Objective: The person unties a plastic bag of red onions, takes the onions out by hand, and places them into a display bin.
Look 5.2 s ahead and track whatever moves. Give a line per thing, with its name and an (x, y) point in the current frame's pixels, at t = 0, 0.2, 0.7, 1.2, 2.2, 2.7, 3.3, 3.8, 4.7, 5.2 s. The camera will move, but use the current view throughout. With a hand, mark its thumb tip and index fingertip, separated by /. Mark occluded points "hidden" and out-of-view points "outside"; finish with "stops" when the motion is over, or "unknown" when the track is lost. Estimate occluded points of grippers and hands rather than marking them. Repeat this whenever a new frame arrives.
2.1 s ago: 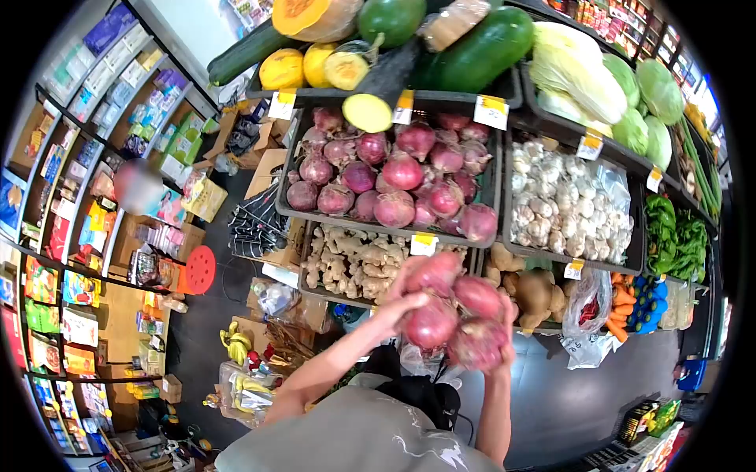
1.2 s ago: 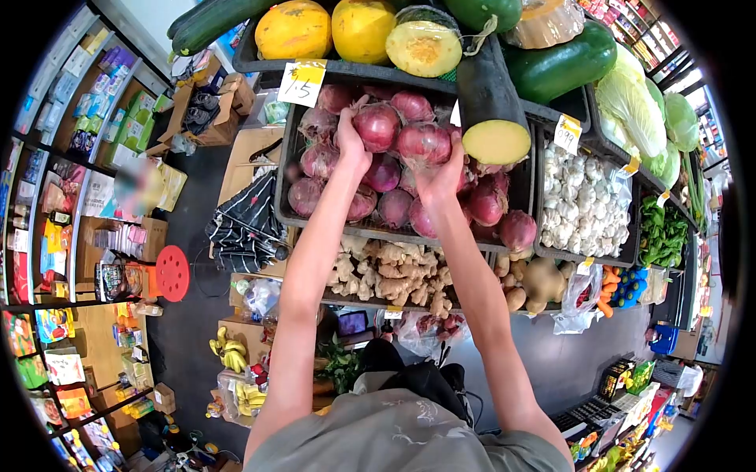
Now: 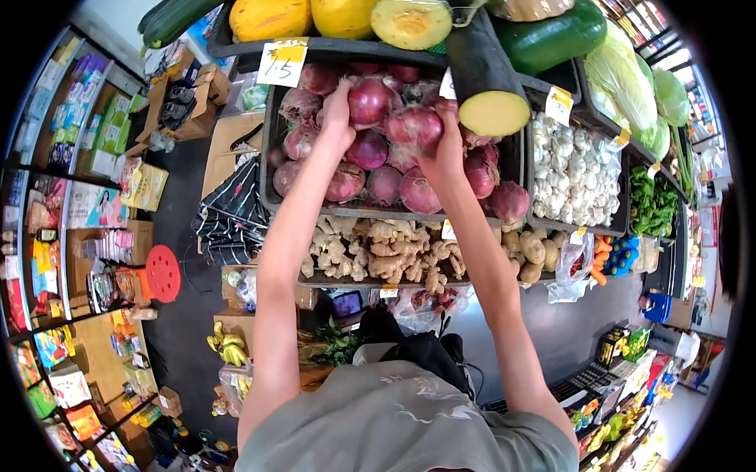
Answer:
smooth round red onion: (369, 101) (343, 152) (328, 143) stops
large papery red onion: (413, 127) (399, 153) (391, 151) (392, 160) stops
pinkish red onion: hidden hidden hidden hidden (448, 296) (435, 300) (455, 321) (461, 292) (514, 161) (511, 161)
deep red onion: hidden hidden hidden hidden hidden (438, 311) (463, 339) (487, 338) (540, 207) (507, 102)
left hand: (351, 78)/(360, 81) (321, 132)/(326, 130) (304, 196)/(303, 184) (400, 207)/(401, 188) (451, 299)/(453, 293) (438, 308)/(443, 300) (464, 332)/(464, 315) (474, 297)/(471, 287) (520, 181)/(518, 174) (396, 323)/(398, 321)
right hand: (441, 107)/(433, 104) (418, 129)/(412, 125) (384, 177)/(383, 164) (449, 299)/(446, 289) (445, 311)/(450, 303) (444, 308)/(451, 303) (465, 340)/(467, 337) (500, 336)/(493, 330) (567, 214)/(555, 201) (533, 124)/(524, 120)

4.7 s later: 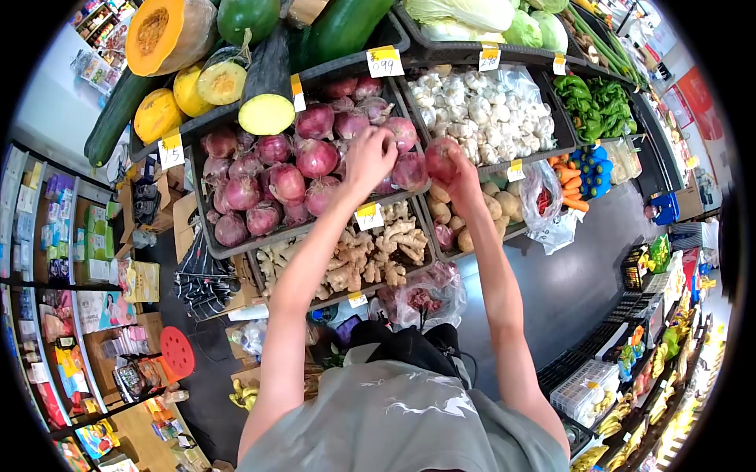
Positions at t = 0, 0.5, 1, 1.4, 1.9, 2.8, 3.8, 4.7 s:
deep red onion: (443, 160) (378, 86) stops
glossy round red onion: hidden hidden hidden hidden hidden (449, 276) (438, 306) (278, 145)
large red onion: hidden hidden hidden hidden hidden hidden (472, 305) (416, 239)
left hand: (391, 147)/(388, 141) (341, 319)/(344, 317) (395, 275)/(396, 272) (459, 306)/(458, 305) (438, 295)/(435, 293) (449, 281)/(454, 270) (439, 290)/(440, 294) (273, 167)/(269, 156)
right hand: (453, 151)/(443, 146) (388, 92)/(384, 94) (438, 257)/(430, 251) (465, 324)/(461, 325) (445, 297)/(444, 297) (447, 283)/(454, 276) (481, 304)/(471, 297) (426, 242)/(408, 227)

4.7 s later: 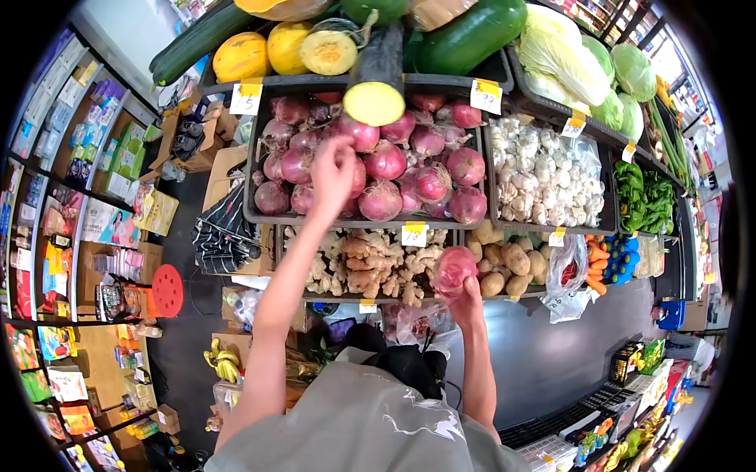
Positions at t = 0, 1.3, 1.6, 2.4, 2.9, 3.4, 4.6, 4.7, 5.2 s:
large red onion: (455, 271) (395, 123) (395, 123) (395, 123) (395, 123) (395, 123) (395, 123) hidden hidden
large purple-pink onion: hidden hidden hidden hidden (425, 302) (421, 312) (433, 321) (409, 299) (326, 139)
dusty dark red onion: hidden hidden hidden hidden (446, 318) (441, 331) (474, 329) (465, 315) (427, 259)
left hand: (350, 154)/(350, 142) (438, 323)/(440, 322) (418, 341)/(415, 341) (432, 306)/(425, 307) (432, 298)/(429, 301) (429, 312)/(425, 309) (424, 316)/(436, 310) (401, 300)/(406, 287) (321, 157)/(313, 135)
right hand: (471, 279)/(454, 258) (460, 354)/(456, 354) (436, 359)/(434, 360) (447, 311)/(453, 306) (436, 317)/(446, 317) (433, 333)/(439, 332) (494, 331)/(477, 315) (486, 314)/(468, 300) (450, 252)/(430, 246)

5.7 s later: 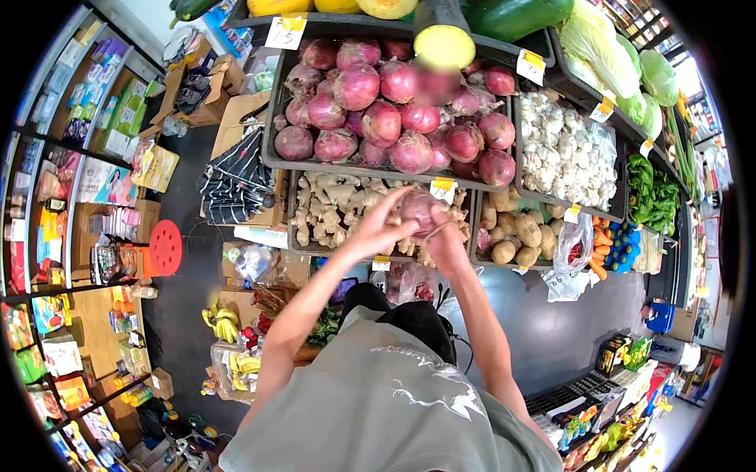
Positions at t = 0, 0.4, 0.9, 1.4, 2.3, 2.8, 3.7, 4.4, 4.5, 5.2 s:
clear plastic bag of onions: (416, 287) (416, 287) (416, 287) (416, 287) (416, 287) (431, 283) stops
dusty dark red onion: (419, 212) (297, 116) (309, 78) stops
large flaky red onion: hidden hidden hidden hidden hidden hidden (450, 269) (421, 304) (423, 310) (469, 302)
pale papery red onion: hidden hidden hidden hidden hidden hidden hidden (437, 296) (422, 310) (462, 338)
left hand: (421, 226)/(411, 192) (313, 117)/(281, 106) (297, 74)/(298, 59) (288, 119)/(285, 113) (434, 294)/(432, 296) (443, 303)/(446, 300) (450, 277)/(453, 268) (423, 310)/(425, 297) (424, 315)/(429, 302) (473, 295)/(472, 295)
right hand: (437, 208)/(422, 200) (435, 242)/(430, 225) (471, 281)/(464, 275) (474, 296)/(470, 297) (441, 301)/(439, 300) (414, 326)/(413, 325) (466, 266)/(467, 263) (439, 290)/(442, 286) (428, 303)/(433, 298) (479, 334)/(469, 326)

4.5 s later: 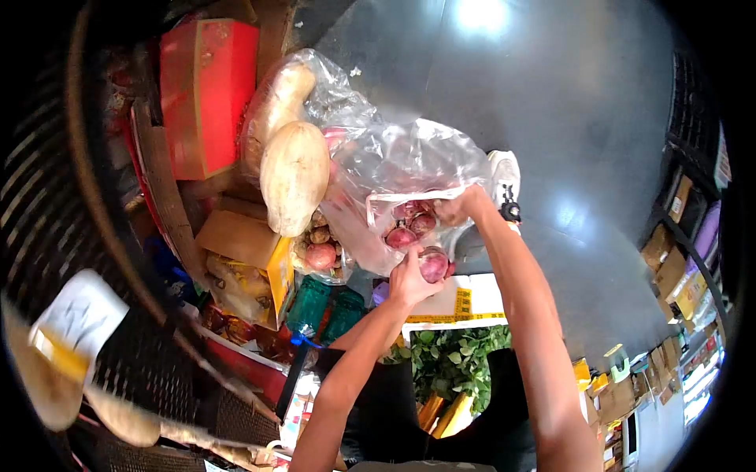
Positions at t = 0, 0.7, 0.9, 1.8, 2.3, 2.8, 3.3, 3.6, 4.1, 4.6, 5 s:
large flaky red onion: (432, 264) (326, 452) outside outside outside hidden hidden hidden hidden hidden hidden
pale papery red onion: (450, 210) (497, 381) (469, 420) outside stops
left hand: (442, 278)/(419, 248) (288, 471)/(303, 443) outside outside outside outside outside outside outside unknown
right hand: (435, 205)/(432, 181) (509, 396)/(468, 375) (471, 468)/(436, 434) unknown

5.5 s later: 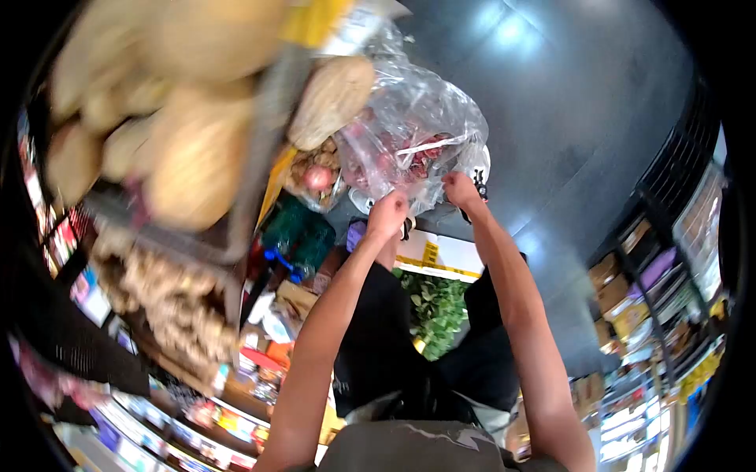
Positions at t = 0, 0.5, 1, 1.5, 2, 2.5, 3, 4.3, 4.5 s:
round red onion: hidden hidden (388, 161) (396, 162) (406, 198) (293, 416) (264, 455) (237, 452) (241, 447)
small purple onion: hidden hidden hidden (414, 190) (429, 216) (403, 410) (193, 440) hidden (43, 366)
left hand: (407, 206)/(403, 199) (398, 188)/(398, 169) (397, 177)/(400, 167) (424, 173)/(407, 159) (406, 191)/(407, 182) (254, 412)/(280, 392) (255, 455)/(253, 446) (235, 451)/(226, 443) (238, 446)/(230, 437)
right hand: (446, 183)/(444, 179) (429, 105)/(434, 89) (411, 182)/(407, 170) (417, 203)/(423, 180) (424, 229)/(429, 202) (425, 433)/(395, 380) (173, 452)/(175, 423) unknown

